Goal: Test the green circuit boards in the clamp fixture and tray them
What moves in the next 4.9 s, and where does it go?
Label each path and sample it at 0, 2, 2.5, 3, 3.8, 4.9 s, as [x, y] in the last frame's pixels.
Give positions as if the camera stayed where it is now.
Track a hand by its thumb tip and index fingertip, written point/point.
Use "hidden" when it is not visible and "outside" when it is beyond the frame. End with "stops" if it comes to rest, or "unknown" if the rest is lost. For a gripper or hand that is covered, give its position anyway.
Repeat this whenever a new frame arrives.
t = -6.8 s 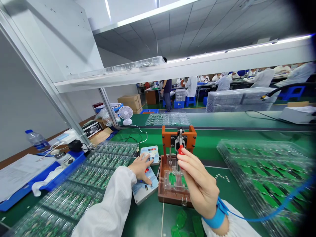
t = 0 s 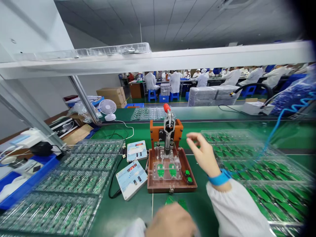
green oval circuit board: [173, 171] [264, 148] [258, 145] hidden hidden hidden
green oval circuit board: hidden hidden hidden hidden [168, 220] [162, 172]
green oval circuit board: hidden hidden hidden hidden [185, 210] [174, 172]
right hand: [187, 138]/[185, 136] [258, 143]/[260, 142] [256, 139]/[261, 139] [234, 210]/[240, 227] [186, 216]/[180, 207] [174, 174]/[170, 167]

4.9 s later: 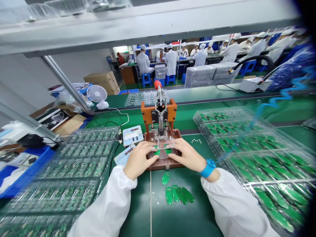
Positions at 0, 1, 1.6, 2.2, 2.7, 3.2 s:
red-handled clamp lever: [157, 85] [156, 82] [163, 127] stops
left hand: [156, 156]/[157, 152] [177, 186]/[179, 181] [179, 186]/[180, 182] [180, 188]/[180, 185] [136, 161]/[135, 138] [138, 163]/[136, 139]
right hand: [169, 154]/[165, 148] [155, 65]/[151, 80] [167, 132]/[153, 122] [165, 142]/[160, 132] stops

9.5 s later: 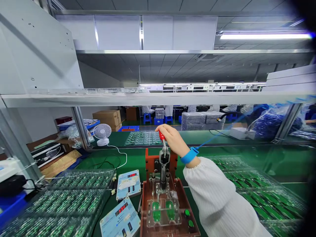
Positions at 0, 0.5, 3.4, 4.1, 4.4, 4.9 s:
right hand: [161, 128]/[156, 134] [182, 161]/[180, 161] [215, 208]/[234, 230] outside outside outside

